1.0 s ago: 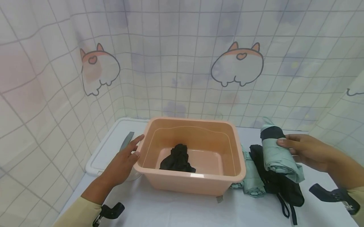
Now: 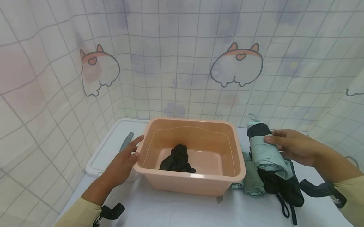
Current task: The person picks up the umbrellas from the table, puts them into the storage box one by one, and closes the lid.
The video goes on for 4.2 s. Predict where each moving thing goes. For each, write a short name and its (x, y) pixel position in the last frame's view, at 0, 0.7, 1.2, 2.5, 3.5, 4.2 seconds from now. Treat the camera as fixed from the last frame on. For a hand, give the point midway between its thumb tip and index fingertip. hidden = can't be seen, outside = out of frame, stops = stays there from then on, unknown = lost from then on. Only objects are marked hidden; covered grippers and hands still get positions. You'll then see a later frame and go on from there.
mint green folded umbrella with black band: (265, 149) (255, 148) (250, 147) (191, 160) stops
right hand: (264, 135) (253, 134) (248, 133) (237, 135) (257, 142) (275, 152)

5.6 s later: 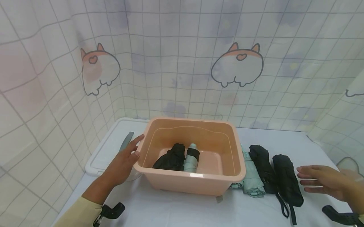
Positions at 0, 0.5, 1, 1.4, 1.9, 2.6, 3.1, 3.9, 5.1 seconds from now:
black folded umbrella with thin cord: (287, 180) (287, 180) (286, 180) (285, 179) (284, 179) (287, 179) (290, 173) (290, 165) (283, 155)
right hand: (292, 167) (288, 171) (285, 172) (283, 171) (281, 171) (283, 167) (287, 160) (290, 151) (283, 142)

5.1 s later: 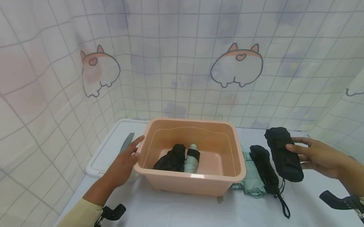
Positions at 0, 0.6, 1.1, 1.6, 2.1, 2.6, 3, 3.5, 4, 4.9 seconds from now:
black folded umbrella with thin cord: (284, 154) (277, 150) (270, 148) (263, 146) (255, 145) (249, 144) (245, 143) (241, 143) (239, 143) (213, 163)
right hand: (283, 142) (276, 138) (269, 135) (262, 133) (255, 133) (250, 132) (246, 131) (241, 131) (239, 131) (245, 136)

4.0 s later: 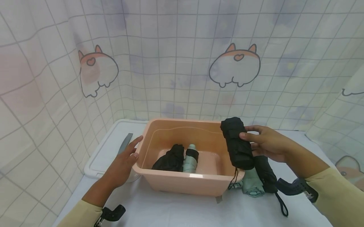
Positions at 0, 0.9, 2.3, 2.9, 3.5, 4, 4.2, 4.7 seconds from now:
black folded umbrella with thin cord: (237, 143) (211, 163) stops
right hand: (237, 131) (243, 135) (267, 153) (268, 157) (265, 160) stops

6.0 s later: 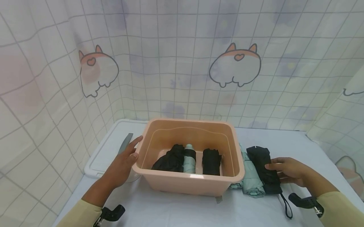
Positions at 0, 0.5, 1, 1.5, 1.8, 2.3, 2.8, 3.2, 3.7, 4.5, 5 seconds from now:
black folded umbrella with wrist strap: (264, 170) (268, 164) (270, 158) (271, 154) (270, 151) (267, 146) (262, 142) (257, 141) (248, 140) (237, 140) (230, 139)
right hand: (263, 162) (268, 156) (271, 150) (272, 146) (271, 143) (268, 138) (263, 135) (258, 133) (249, 132) (238, 131) (232, 131)

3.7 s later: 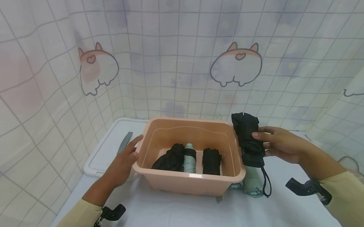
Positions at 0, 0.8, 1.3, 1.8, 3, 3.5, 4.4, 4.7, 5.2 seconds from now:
black folded umbrella with wrist strap: (249, 140) (237, 139) (231, 139) (226, 139) (201, 158) stops
right hand: (250, 132) (238, 131) (233, 130) (229, 131) (241, 135) (249, 142) (256, 155) (255, 158) (252, 164)

